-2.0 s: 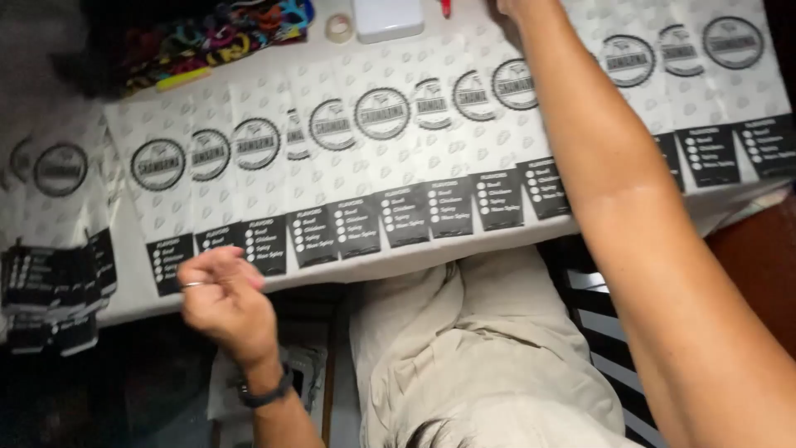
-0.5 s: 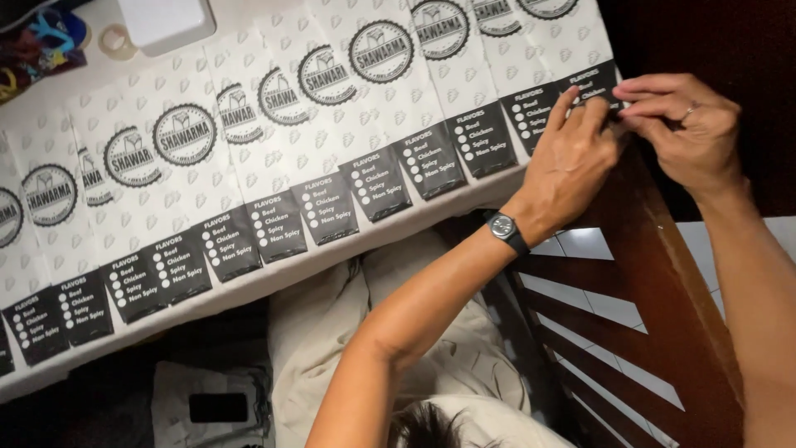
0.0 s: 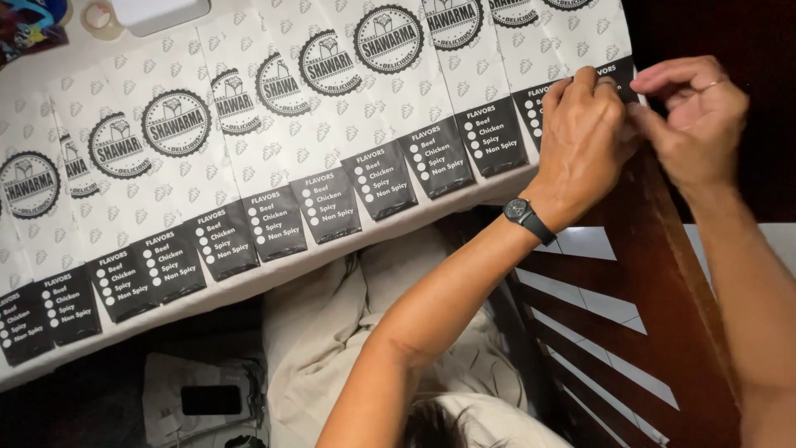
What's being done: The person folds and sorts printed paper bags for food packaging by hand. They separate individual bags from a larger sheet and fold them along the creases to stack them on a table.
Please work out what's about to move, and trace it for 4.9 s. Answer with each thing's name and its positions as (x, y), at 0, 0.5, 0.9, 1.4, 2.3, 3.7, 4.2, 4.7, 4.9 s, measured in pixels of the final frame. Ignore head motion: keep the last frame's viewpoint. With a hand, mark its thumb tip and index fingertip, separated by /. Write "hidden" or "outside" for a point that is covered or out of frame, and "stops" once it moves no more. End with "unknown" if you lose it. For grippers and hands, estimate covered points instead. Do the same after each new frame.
printed shawarma paper bag: (524, 30) (524, 30) (524, 30) (525, 26) (510, 33) (489, 82) stops
printed shawarma paper bag: (580, 17) (583, 23) (579, 17) (574, 42) stops
left hand: (625, 128)/(611, 113) (626, 122)/(615, 113) (610, 138)/(627, 123) (526, 157)/(556, 134) (552, 151)/(549, 154) (495, 170)/(530, 140) (466, 170)/(486, 159) (469, 166)/(482, 163) (474, 166)/(478, 165)
right hand: (625, 104)/(651, 90) (629, 95)/(645, 92) (639, 86)/(640, 84) (572, 141)/(578, 131) (575, 124)/(576, 120) (577, 115)/(568, 110) (506, 171)/(511, 156) stops

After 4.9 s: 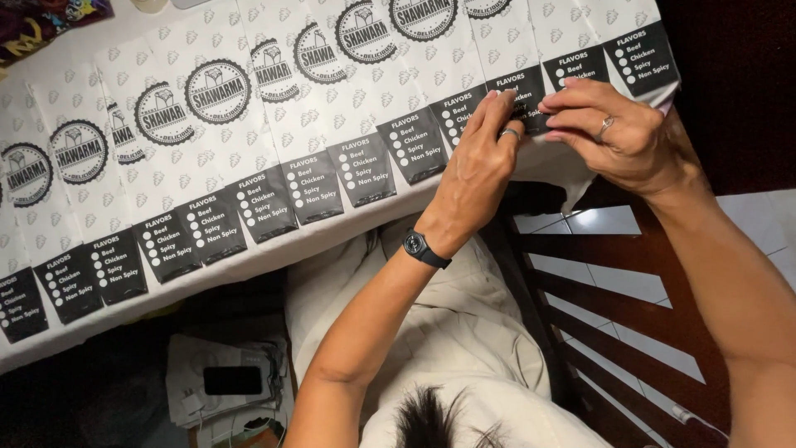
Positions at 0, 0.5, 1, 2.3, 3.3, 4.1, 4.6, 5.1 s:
printed shawarma paper bag: (495, 21) (495, 27) (500, 36) stops
left hand: (509, 130)/(512, 130) (518, 130)/(512, 136) (513, 126)/(514, 118) (461, 151)/(468, 134) (456, 146)/(454, 146) (468, 133)/(458, 143) (429, 176)/(429, 160) (413, 173)/(403, 173)
right hand: (544, 133)/(549, 120) (554, 118)/(550, 108) (553, 107)/(557, 113) (502, 138)/(501, 123) (492, 134)/(494, 140) (488, 125)/(485, 124) (497, 139)/(476, 130) (427, 172)/(428, 164)

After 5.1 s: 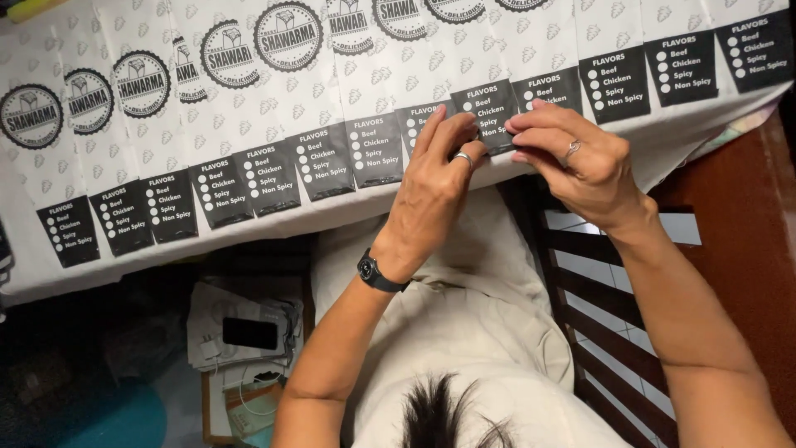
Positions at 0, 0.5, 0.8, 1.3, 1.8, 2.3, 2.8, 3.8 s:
left hand: (487, 149)/(477, 147) (487, 142)/(474, 145) (474, 143)/(473, 138) (462, 149)/(468, 135) (478, 138)/(478, 127) (422, 172)/(418, 153) (424, 169)/(415, 171) (429, 153)/(413, 142)
right hand: (506, 149)/(509, 141) (512, 142)/(513, 141) (522, 131)/(520, 139) (500, 131)/(520, 118) (511, 123)/(515, 127) (444, 173)/(441, 156) (449, 165)/(453, 163) (446, 148)/(446, 143)

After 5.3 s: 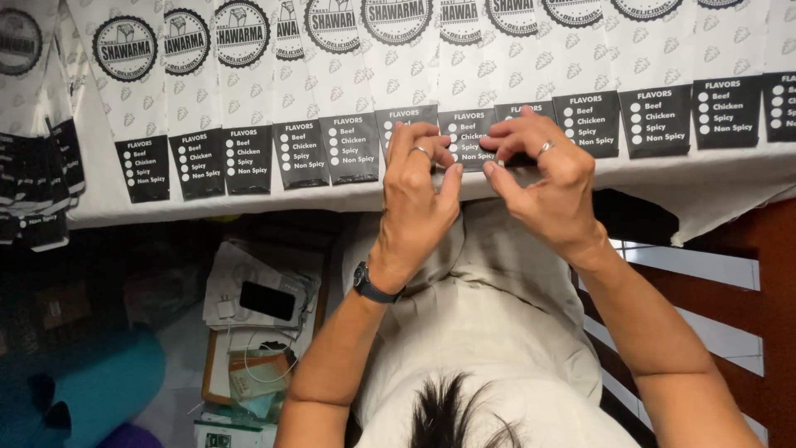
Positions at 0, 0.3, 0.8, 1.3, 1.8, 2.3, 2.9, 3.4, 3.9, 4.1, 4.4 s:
left hand: (459, 163)/(448, 164) (451, 166)/(444, 155) (451, 156)/(457, 144) (393, 180)/(391, 160) (395, 174)/(389, 162) (399, 174)/(391, 170) (400, 162)/(384, 163) (399, 160)/(381, 147) (384, 165)/(379, 156) (351, 180)/(332, 165) (341, 183)/(327, 162)
right hand: (484, 154)/(498, 162) (484, 154)/(493, 153) (491, 156)/(489, 156) (416, 179)/(413, 159) (415, 172)/(416, 162) (422, 172)/(426, 171) (422, 158)/(433, 164) (425, 161)/(423, 149) (424, 156)/(415, 140) (408, 159)/(396, 144) (361, 179)/(352, 165)

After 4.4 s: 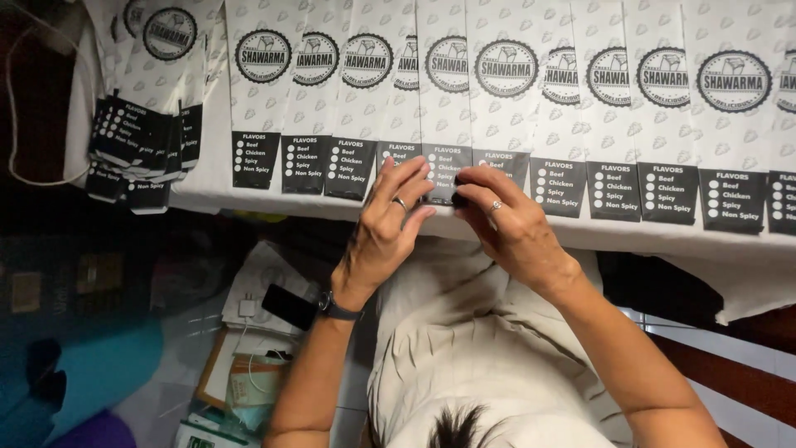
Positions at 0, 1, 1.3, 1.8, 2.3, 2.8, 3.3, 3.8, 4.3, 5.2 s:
left hand: (438, 206)/(433, 185) (436, 190)/(427, 186) (430, 188)/(427, 182) (431, 188)/(430, 179) (394, 204)/(389, 185) (391, 202)/(388, 198) (391, 190)/(381, 193) (386, 187)/(378, 177) (370, 183)/(372, 176) (335, 201)/(332, 200)
right hand: (459, 206)/(457, 191) (453, 193)/(461, 187) (460, 194)/(460, 184) (464, 189)/(458, 179) (409, 202)/(407, 189) (410, 199)/(414, 202) (413, 191)/(422, 197) (412, 190)/(410, 181) (416, 190)/(407, 178) (356, 201)/(360, 202)

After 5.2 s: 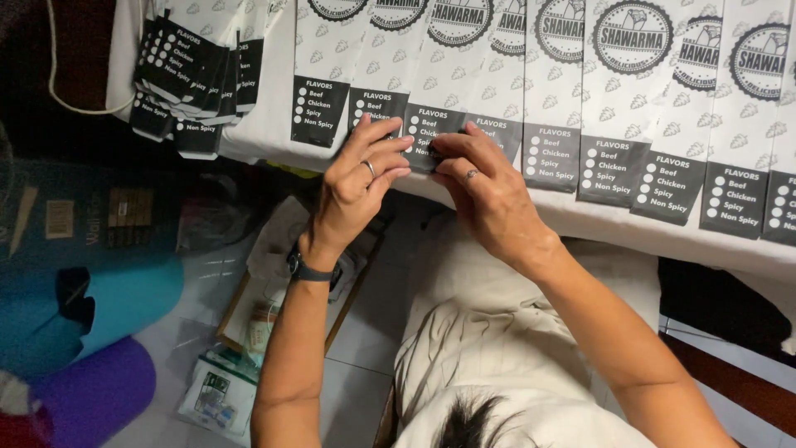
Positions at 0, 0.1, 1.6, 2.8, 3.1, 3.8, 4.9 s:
left hand: (409, 167)/(406, 166) (409, 164)/(404, 165) (358, 157)/(349, 137) (346, 141)/(330, 125) (334, 135)/(331, 127) (290, 146)/(288, 125) (290, 138)/(280, 134)
right hand: (434, 170)/(439, 172) (435, 168)/(440, 171) (380, 163)/(375, 143) (374, 144)/(373, 131) (402, 148)/(375, 139) (315, 147)/(313, 133) (328, 138)/(323, 135)

